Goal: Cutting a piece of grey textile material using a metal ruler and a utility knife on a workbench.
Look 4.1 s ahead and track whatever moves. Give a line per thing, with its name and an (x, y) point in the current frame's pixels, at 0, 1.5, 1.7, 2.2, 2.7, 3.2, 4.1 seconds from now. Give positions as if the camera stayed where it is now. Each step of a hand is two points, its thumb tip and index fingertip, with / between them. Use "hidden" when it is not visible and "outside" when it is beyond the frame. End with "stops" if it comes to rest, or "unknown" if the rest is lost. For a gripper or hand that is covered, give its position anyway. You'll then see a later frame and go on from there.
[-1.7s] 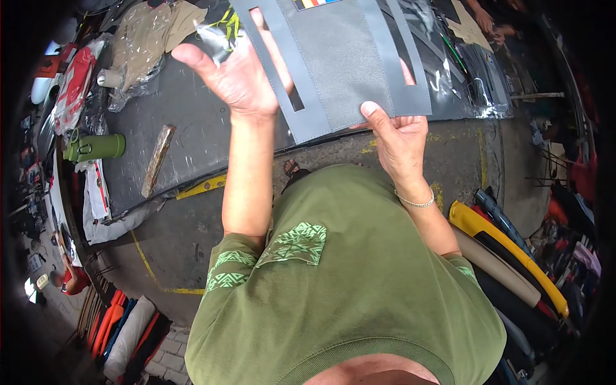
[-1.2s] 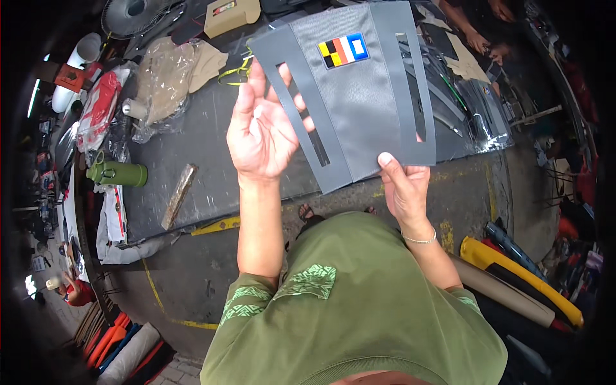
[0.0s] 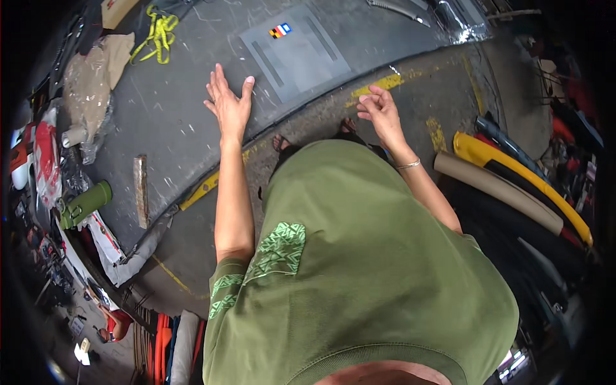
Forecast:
grey textile panel with colourful flag logo: (294, 55) (294, 55) (294, 55) (253, 70) (254, 73) (262, 72) (336, 27)
long metal ruler: (397, 9) (397, 9) (397, 9) (397, 9) (397, 9) (397, 9) outside
grey and red utility knife: hidden hidden hidden hidden (385, 24) (405, 21) outside
left hand: (257, 79)/(218, 67) (271, 102)/(226, 74) (221, 97)/(189, 84) (256, 111)/(225, 99) (257, 119)/(228, 100) (267, 116)/(230, 99) (316, 76)/(279, 47)
right hand: (363, 97)/(372, 88) (349, 108)/(346, 82) (356, 105)/(352, 77) (390, 11)/outside (384, 34)/(388, 11) (384, 0)/outside outside

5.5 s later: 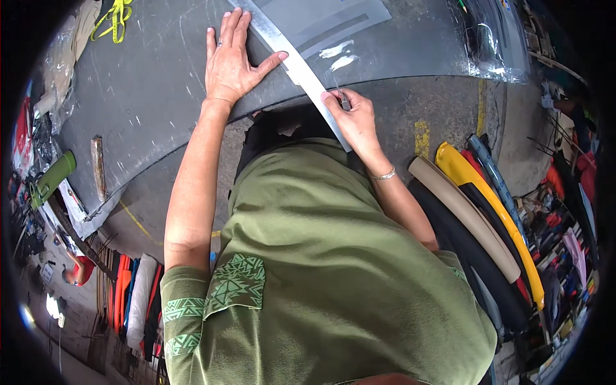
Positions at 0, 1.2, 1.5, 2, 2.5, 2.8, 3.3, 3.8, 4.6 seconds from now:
long metal ruler: (293, 64) (294, 65) (290, 60) (286, 53) (287, 55) (287, 54) (288, 56) (288, 55) (278, 47)
grey and red utility knife: (344, 100) (346, 101) (345, 102) (345, 103) (345, 104) (346, 104) (344, 101) (345, 100) (367, 97)
right hand: (327, 96)/(332, 97) (326, 96)/(330, 96) (329, 99)/(333, 99) (328, 98)/(331, 100) (327, 99)/(332, 101) (328, 99)/(331, 101) (327, 97)/(331, 97) (327, 95)/(332, 96) (351, 97)/(364, 90)

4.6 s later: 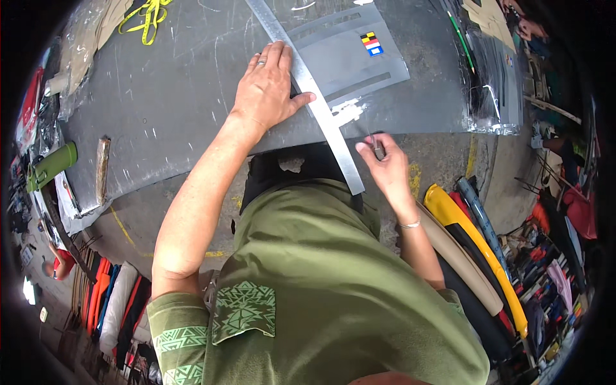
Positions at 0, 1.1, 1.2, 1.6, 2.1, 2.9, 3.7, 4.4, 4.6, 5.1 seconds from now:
long metal ruler: (310, 91) (315, 101) (315, 102) (317, 104) (320, 108) hidden (311, 92) hidden hidden hidden
grey and red utility knife: (376, 146) (310, 57) (310, 57) (310, 57) (309, 52) (309, 56) (325, 23) (292, 33) stops
right hand: (363, 145)/(374, 139) (322, 70)/(314, 48) (321, 70)/(314, 48) (320, 70)/(313, 47) (321, 68)/(312, 43) (322, 68)/(312, 45) (312, 4)/outside outside outside outside

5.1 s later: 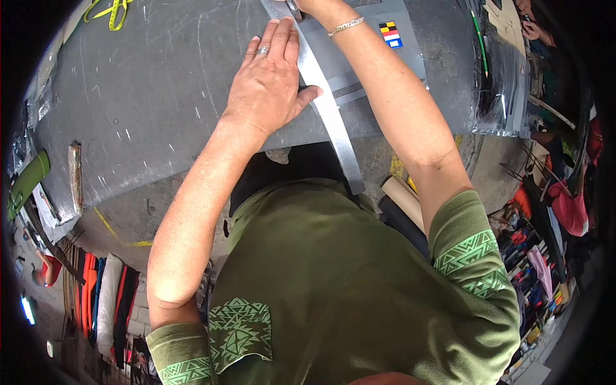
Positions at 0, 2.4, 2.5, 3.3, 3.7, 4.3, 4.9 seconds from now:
long metal ruler: hidden (321, 102) (319, 101) (320, 102) (318, 99) (318, 100) (328, 112)
grey and red utility knife: (295, 12) (425, 125) (416, 135) (367, 132) (367, 134) (366, 133) (379, 138)
right hand: outside (434, 143)/(423, 125) (420, 159)/(402, 119) (349, 131)/(346, 131) (344, 133)/(344, 130) (344, 132)/(345, 131) (364, 144)/(385, 124)

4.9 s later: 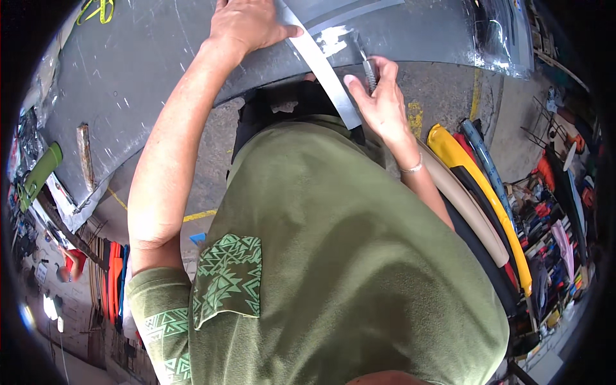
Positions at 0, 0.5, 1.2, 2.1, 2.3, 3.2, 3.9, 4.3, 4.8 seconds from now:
long metal ruler: (310, 52) (313, 54) (316, 56) (320, 60) (319, 59) (317, 55) (314, 56) stops
grey and red utility knife: (369, 71) (327, 51) (327, 50) (322, 45) (321, 44) hidden (306, 7) (302, 18) (303, 21)
right hand: (352, 78)/(373, 58) (337, 61)/(328, 37) (337, 62)/(327, 35) (340, 57)/(331, 33) (342, 60)/(331, 34) (498, 22)/outside outside outside outside

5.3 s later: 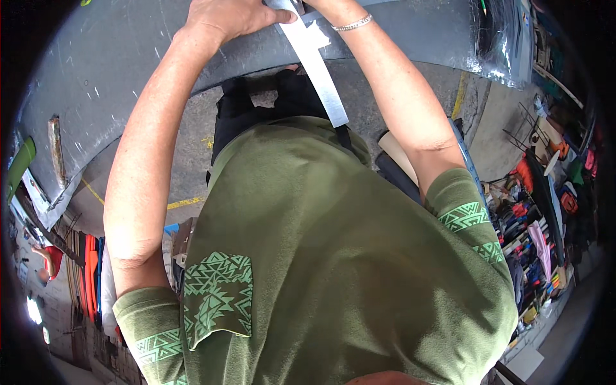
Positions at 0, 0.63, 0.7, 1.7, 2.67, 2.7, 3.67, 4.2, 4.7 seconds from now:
grey textile panel with colourful flag logo: hidden hidden hidden outside outside outside (250, 4) stops
long metal ruler: (306, 51) (307, 50) (308, 49) outside outside stops
grey and red utility knife: (299, 7) (301, 7) (303, 6) (407, 64) (461, 19) (449, 23) outside stops
left hand: (286, 15)/outside (291, 13)/outside (290, 14)/outside (305, 40)/(310, 0) outside outside outside stops
right hand: outside outside outside (394, 72)/(416, 66) (440, 12)/(462, 7) (430, 17)/(447, 9) outside outside outside

